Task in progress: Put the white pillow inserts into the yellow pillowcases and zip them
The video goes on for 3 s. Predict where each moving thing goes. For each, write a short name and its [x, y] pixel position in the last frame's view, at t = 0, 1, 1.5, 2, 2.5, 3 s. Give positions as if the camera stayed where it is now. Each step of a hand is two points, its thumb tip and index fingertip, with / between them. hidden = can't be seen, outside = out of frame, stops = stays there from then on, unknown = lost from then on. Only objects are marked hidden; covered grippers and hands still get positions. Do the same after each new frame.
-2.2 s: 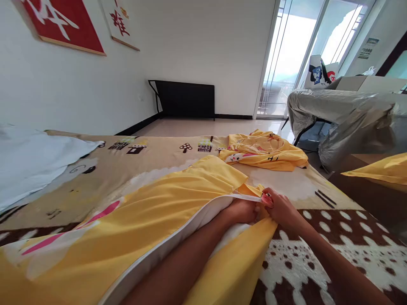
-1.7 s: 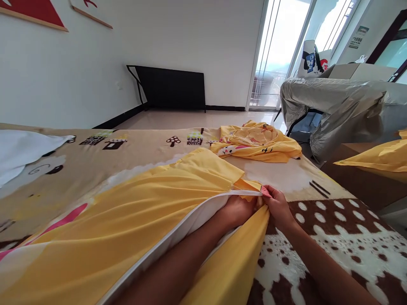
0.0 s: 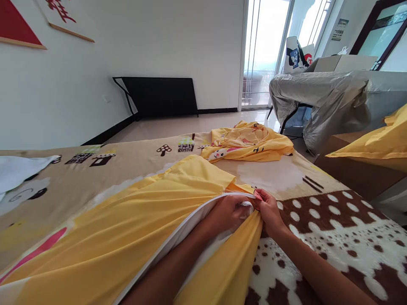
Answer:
left hand: [246, 208]/[250, 215] [252, 203]/[256, 197] [254, 203]/[257, 196] [254, 204]/[251, 212] [255, 207]/[257, 208] [256, 206]/[259, 202]
right hand: [251, 194]/[253, 196] [251, 195]/[252, 198] [252, 197]/[250, 200] [253, 203]/[252, 208] [253, 201]/[254, 202] [257, 201]/[251, 191]

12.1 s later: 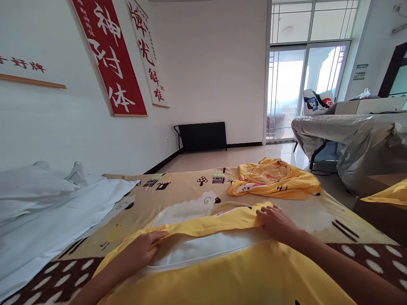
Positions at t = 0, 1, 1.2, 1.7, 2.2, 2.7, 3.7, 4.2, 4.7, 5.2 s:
yellow cartoon-print pillowcase: [207, 275] [213, 224] [211, 228] [209, 226] [207, 232] [207, 230] [209, 229] stops
right hand: [266, 220]/[260, 221] [287, 212]/[278, 208] [285, 216]/[277, 213] [278, 212]/[272, 206] [288, 215]/[278, 210] [279, 212]/[273, 206] [283, 208]/[273, 202] [282, 209]/[271, 199] [285, 211]/[276, 209] [278, 210]/[272, 206]

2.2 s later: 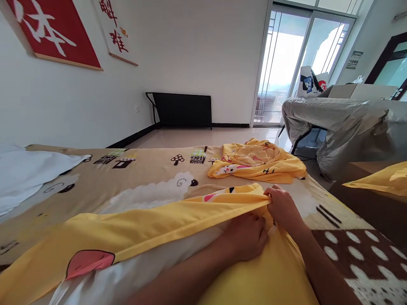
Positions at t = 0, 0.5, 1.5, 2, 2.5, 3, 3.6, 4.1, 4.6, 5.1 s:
left hand: [267, 231]/[262, 234] [269, 226]/[267, 225] [257, 210]/[262, 200] [264, 229]/[262, 233] [263, 225]/[263, 225] [266, 225]/[262, 221] [264, 211]/[266, 204] [262, 210]/[261, 209] [262, 209]/[261, 206] [261, 217]/[265, 205]
right hand: [275, 204]/[264, 198] [266, 201]/[260, 195] [271, 198]/[260, 189] [271, 199]/[258, 186] [273, 201]/[263, 198] [266, 200]/[259, 195] [269, 199]/[261, 193] [265, 200]/[257, 189] [269, 197]/[261, 189] [269, 198]/[261, 197]

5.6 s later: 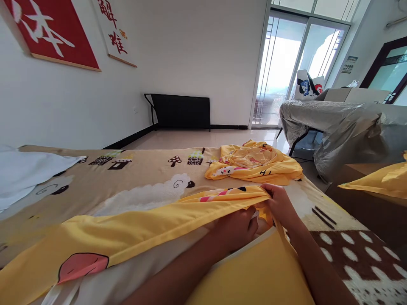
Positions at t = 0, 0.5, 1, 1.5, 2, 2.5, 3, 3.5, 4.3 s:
left hand: [256, 218]/[258, 212] [254, 231]/[261, 233] [254, 227]/[262, 225] [249, 223]/[257, 220] [250, 223]/[256, 220] [251, 223]/[255, 223] [252, 210]/[253, 200] [254, 212]/[254, 201] [253, 208]/[255, 201]
right hand: [262, 200]/[255, 197] [264, 199]/[256, 196] [263, 201]/[255, 200] [261, 201]/[254, 199] [264, 202]/[254, 198] [260, 200]/[254, 198] [255, 203]/[254, 203] stops

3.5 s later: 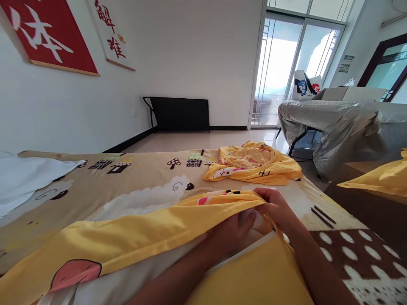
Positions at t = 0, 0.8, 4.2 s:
left hand: [252, 213]/[252, 202] [252, 210]/[253, 202] [247, 226]/[252, 215]
right hand: [250, 206]/[250, 205] [251, 204]/[251, 204] [258, 210]/[254, 205]

